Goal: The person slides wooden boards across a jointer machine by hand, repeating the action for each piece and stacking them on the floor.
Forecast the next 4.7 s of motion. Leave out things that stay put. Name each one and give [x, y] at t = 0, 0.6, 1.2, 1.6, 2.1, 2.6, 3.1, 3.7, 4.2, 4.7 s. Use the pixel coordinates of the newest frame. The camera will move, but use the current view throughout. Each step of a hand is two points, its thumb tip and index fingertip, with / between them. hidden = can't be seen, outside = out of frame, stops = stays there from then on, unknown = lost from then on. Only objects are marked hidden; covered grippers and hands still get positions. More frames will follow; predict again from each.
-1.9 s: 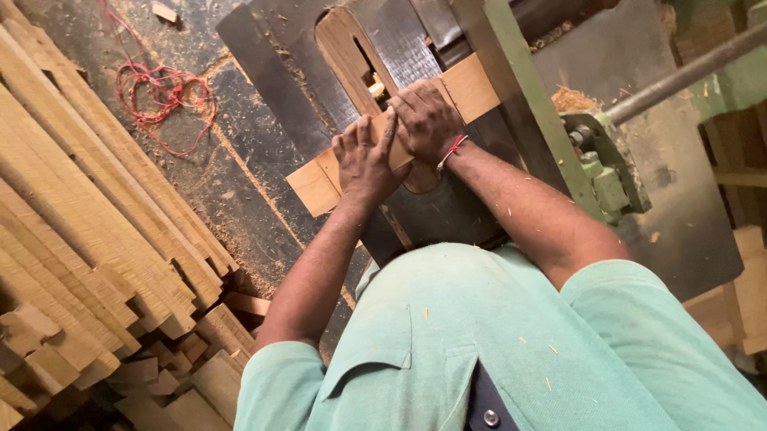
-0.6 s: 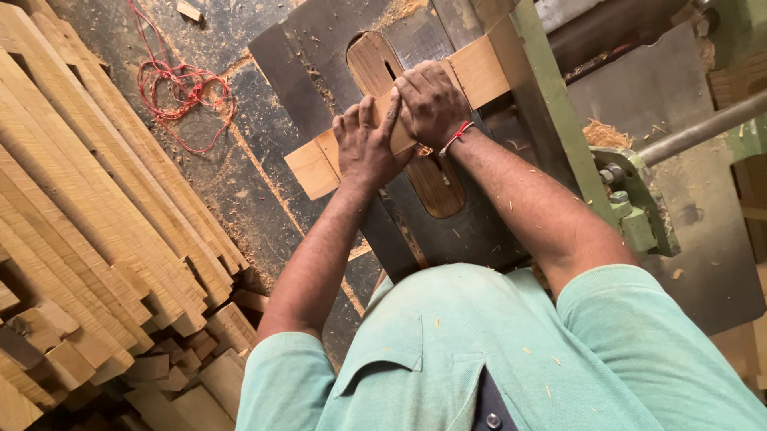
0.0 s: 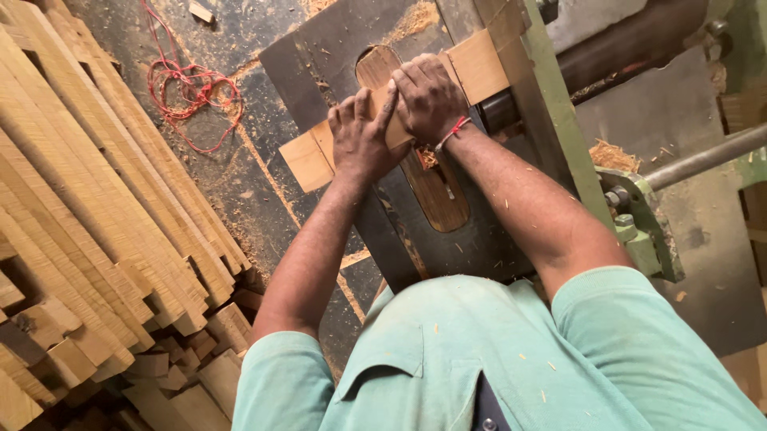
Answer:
short wooden board with tenon ends: [394, 110] [415, 197] [428, 155] [428, 142] [417, 135] [408, 112] [417, 277] [432, 307] [455, 326] [450, 289]
left hand: [409, 147]/[393, 84] [426, 227]/[415, 174] [438, 190]/[427, 135] [435, 180]/[427, 125] [436, 169]/[420, 111] [426, 148]/[406, 94] [345, 282]/[342, 277] [278, 288]/[304, 283] [275, 296]/[304, 290] [247, 212]/[256, 192]
right hand: [396, 93]/[397, 73] [420, 183]/[420, 166] [432, 144]/[433, 126] [428, 136]/[430, 113] [422, 119]/[420, 101] [415, 104]/[414, 87] [454, 262]/[447, 241] [559, 330]/[583, 324] [590, 358]/[622, 364] [659, 400]/[644, 353]

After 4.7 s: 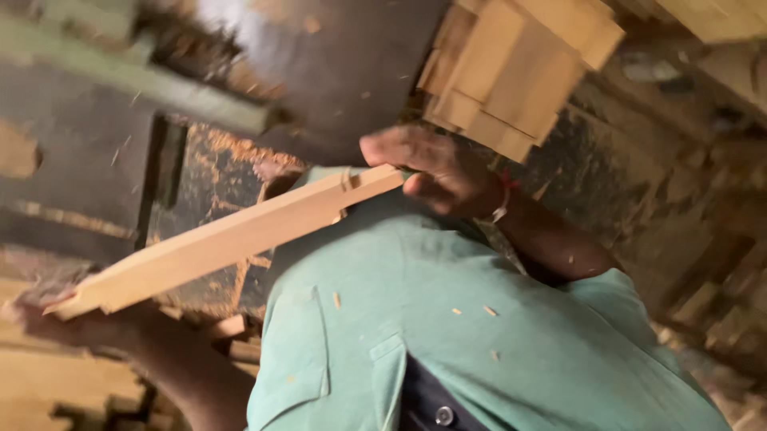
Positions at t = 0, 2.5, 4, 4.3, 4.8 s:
short wooden board with tenon ends: hidden hidden outside [190, 187] [215, 148]
left hand: [27, 326]/[24, 302] [268, 77]/[258, 60] [279, 140]/[275, 109] [88, 295]/[129, 229] [190, 218]/[175, 232]
right hand: [402, 191]/[370, 156] outside [419, 90]/outside [232, 215]/[154, 166] [223, 168]/[168, 131]

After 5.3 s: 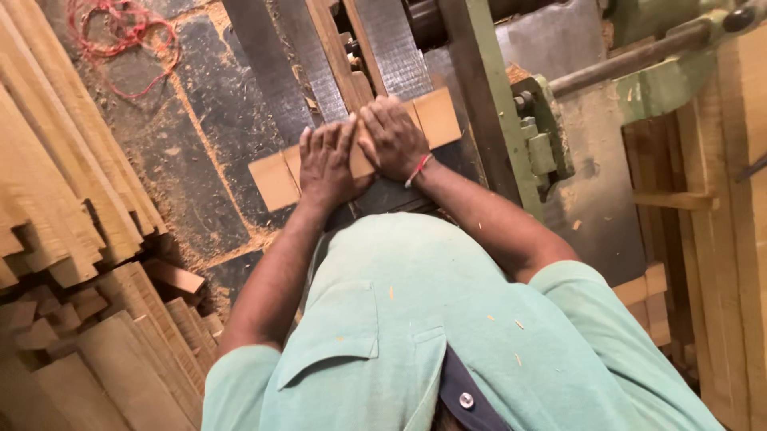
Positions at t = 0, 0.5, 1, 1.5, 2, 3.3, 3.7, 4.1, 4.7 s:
short wooden board with tenon ends: [356, 148] [354, 129] [355, 117] [353, 110] [344, 109] [341, 100] [342, 113] [369, 158] [373, 134]
left hand: [375, 173]/[351, 112] [370, 151]/[349, 94] [370, 146]/[348, 86] [367, 138]/[347, 77] [360, 131]/[336, 75] [364, 128]/[332, 68] [366, 140]/[327, 78] [384, 178]/[359, 127] [381, 163]/[359, 107]
right hand: [360, 141]/[363, 110] [356, 120]/[361, 90] [353, 113]/[360, 83] [354, 106]/[359, 74] [345, 100]/[350, 72] [342, 90]/[347, 59] [338, 103]/[339, 74] [368, 146]/[371, 121] [363, 132]/[368, 107]

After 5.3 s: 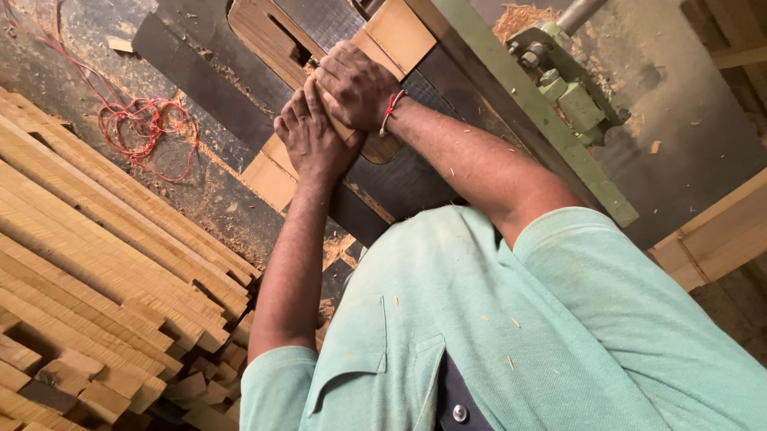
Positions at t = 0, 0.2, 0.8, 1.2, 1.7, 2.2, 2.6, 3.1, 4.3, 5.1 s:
short wooden board with tenon ends: [336, 107] [334, 100] [330, 92] [325, 88] [312, 84] [348, 177] [321, 130] [265, 104] [336, 181] [318, 125]
left hand: [365, 125]/[305, 78] [362, 123]/[303, 73] [357, 116]/[296, 63] [352, 110]/[291, 58] [343, 111]/[279, 60] [371, 190]/[320, 147] [349, 150]/[291, 99] [299, 115]/[222, 69] [360, 211]/[306, 164] [336, 156]/[281, 107]
right hand: [326, 99]/[321, 70] [324, 96]/[317, 66] [318, 87]/[309, 56] [313, 84]/[304, 50] [299, 75]/[290, 47] [337, 170]/[332, 148] [314, 117]/[306, 92] [249, 90]/[237, 62] [336, 185]/[322, 140] [311, 129]/[307, 84]

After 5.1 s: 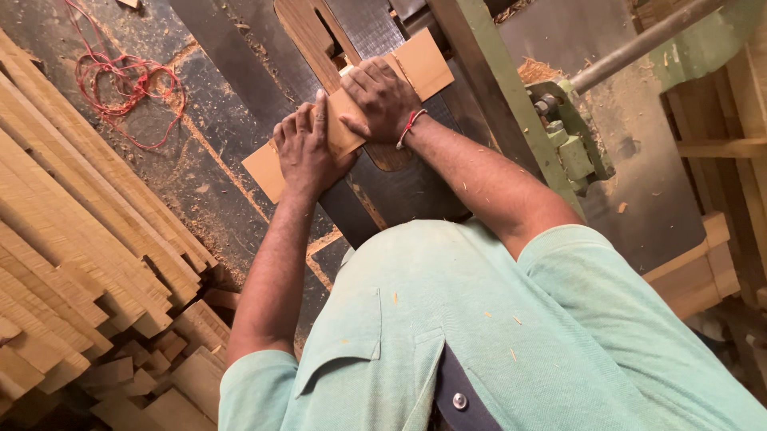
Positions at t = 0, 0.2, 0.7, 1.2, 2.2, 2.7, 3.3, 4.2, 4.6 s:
short wooden board with tenon ends: [348, 117] [346, 111] [342, 100] [340, 94] [349, 141] [386, 139] [385, 118] [378, 102] [376, 95]
left hand: [356, 149]/[319, 93] [352, 145]/[318, 88] [347, 132]/[312, 76] [349, 130]/[309, 71] [360, 169]/[318, 120] [392, 173]/[355, 121] [391, 150]/[352, 100] [384, 130]/[346, 76] [378, 127]/[341, 71]
right hand: [340, 119]/[346, 78] [339, 114]/[345, 72] [334, 104]/[339, 61] [331, 98]/[337, 55] [342, 148]/[342, 100] [371, 143]/[381, 104] [368, 123]/[376, 83] [363, 102]/[371, 59] [361, 96]/[369, 52]

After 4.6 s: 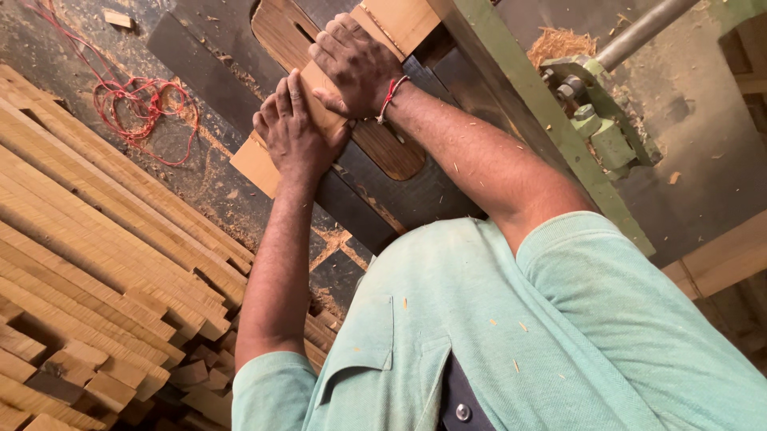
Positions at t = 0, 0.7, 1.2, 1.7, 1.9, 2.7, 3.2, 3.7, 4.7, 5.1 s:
short wooden board with tenon ends: [334, 90] [327, 87] [301, 158] [352, 168] [342, 147] [312, 74] [329, 185] [364, 267] hidden hidden
left hand: [344, 122]/[290, 71] [337, 114]/[281, 65] [327, 184]/[257, 144] [372, 199]/[319, 154] [361, 179]/[309, 131] [324, 108]/[266, 57] [279, 242]/[241, 237] [279, 288]/[282, 281] [493, 223]/[489, 196] [488, 219]/[478, 197]
right hand: [317, 94]/[317, 45] [308, 89]/[308, 39] [290, 164]/[276, 117] [346, 176]/[344, 135] [337, 152]/[334, 110] [299, 81]/[292, 30] [323, 196]/[313, 158] [444, 264]/[411, 236] unknown

